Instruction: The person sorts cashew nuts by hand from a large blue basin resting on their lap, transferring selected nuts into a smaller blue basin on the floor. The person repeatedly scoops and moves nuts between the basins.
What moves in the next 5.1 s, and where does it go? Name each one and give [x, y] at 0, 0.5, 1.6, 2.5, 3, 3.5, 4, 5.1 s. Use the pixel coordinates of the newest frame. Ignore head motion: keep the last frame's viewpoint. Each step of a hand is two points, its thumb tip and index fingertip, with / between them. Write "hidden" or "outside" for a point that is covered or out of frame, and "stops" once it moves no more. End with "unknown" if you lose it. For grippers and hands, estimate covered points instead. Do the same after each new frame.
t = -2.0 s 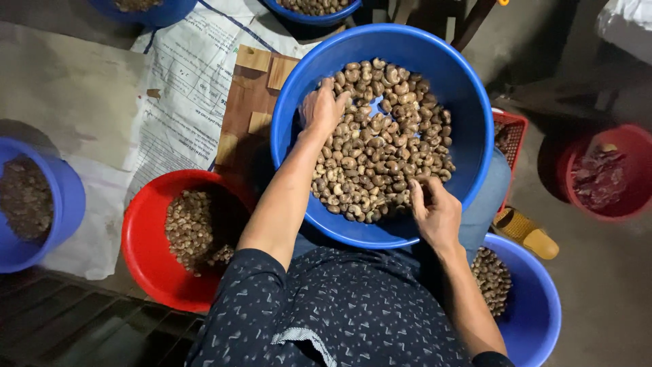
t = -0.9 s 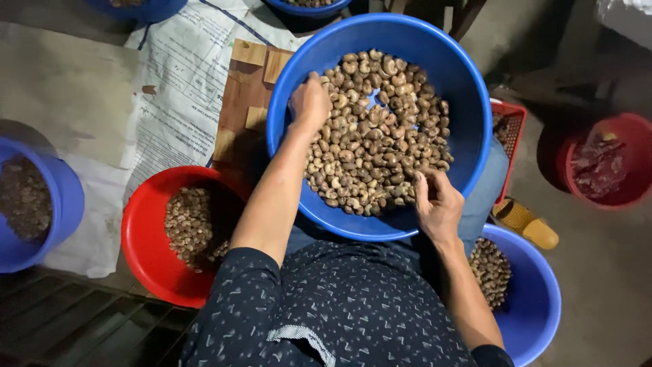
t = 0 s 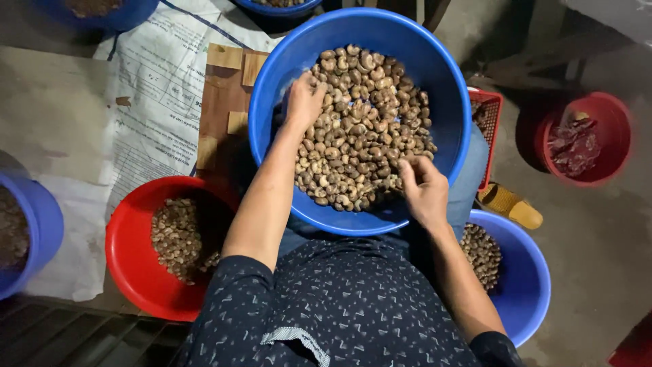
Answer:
handful of cashew nuts: [418, 178] [383, 176] [479, 251] [479, 251] hidden hidden hidden hidden
left hand: [321, 83]/[315, 84] [388, 178]/[389, 161] [371, 107]/[366, 82] [394, 235]/[386, 215] [370, 235]/[371, 227] [364, 160]/[369, 150] [367, 134]/[373, 128] [364, 129]/[366, 126]
right hand: [402, 163]/[401, 164] [382, 141]/[365, 151] [494, 234]/[484, 237] [489, 227]/[484, 233] [496, 230]/[513, 232] [404, 130]/[412, 120] [392, 138]/[402, 129] [409, 93]/[402, 98]

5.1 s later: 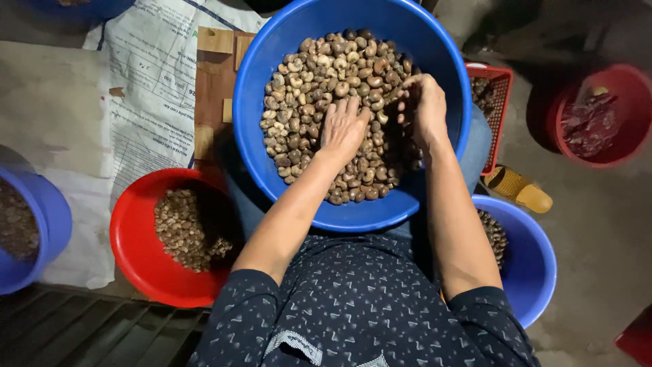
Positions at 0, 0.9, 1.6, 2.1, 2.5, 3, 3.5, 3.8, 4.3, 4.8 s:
handful of cashew nuts: [410, 105] [395, 118] [366, 119] [329, 96] [335, 101] [371, 100] [342, 91] [350, 109] [364, 87] [358, 88]
left hand: [360, 121]/[362, 118] [297, 90]/[306, 94] [308, 108]/[304, 105] [300, 99]/[293, 86] [295, 74]/[297, 86] [282, 62]/[285, 60] [294, 73]/[291, 71] [285, 56]/[298, 61] [323, 102]/[321, 81] [319, 88]/[310, 69]
right hand: [407, 83]/[400, 88] [375, 112]/[385, 106] [338, 109]/[345, 104] [304, 91]/[305, 73] [309, 90]/[315, 80] [369, 63]/[363, 87] [315, 84]/[324, 74] [331, 86]/[334, 91] [344, 58]/[349, 78] [332, 79]/[340, 73]

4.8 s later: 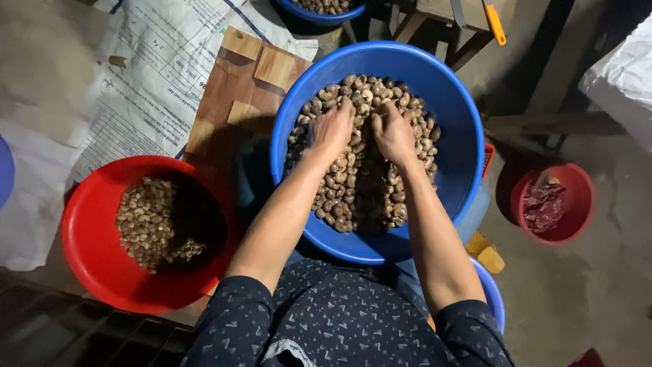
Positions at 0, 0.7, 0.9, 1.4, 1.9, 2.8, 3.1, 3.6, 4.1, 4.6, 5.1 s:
handful of cashew nuts: [391, 131] [385, 135] [393, 147] [387, 124] [384, 145] [362, 171] [394, 177] [487, 255] hidden hidden hidden
left hand: [355, 120]/[349, 101] [360, 94]/[359, 100] [364, 93]/[365, 86] [359, 114]/[358, 104] [370, 106]/[360, 97] [400, 176]/[399, 169] [401, 183]/[405, 167] [391, 193]/[396, 184] [371, 190]/[372, 188] stops
right hand: [371, 117]/[377, 113] [366, 121]/[375, 122] [390, 121]/[384, 131] [377, 110]/[375, 105] [380, 121]/[378, 126] [382, 137]/[356, 141] [407, 147]/[392, 158] [513, 244]/[488, 232] [453, 287]/[456, 292] [486, 152]/[482, 153] [464, 41]/[460, 49]

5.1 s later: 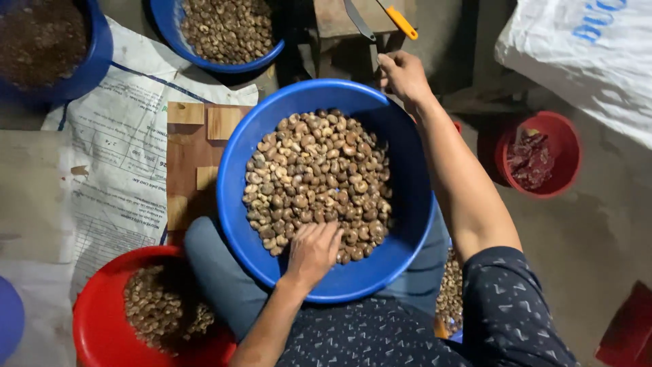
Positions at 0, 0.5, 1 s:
grey metal knife: [365, 30] [361, 25] [369, 130]
left hand: [340, 233]/[338, 227] [343, 227]/[337, 228] [338, 218]/[333, 191]
right hand: [380, 57]/[380, 65] [369, 33]/[371, 38] [388, 158]/[383, 159]

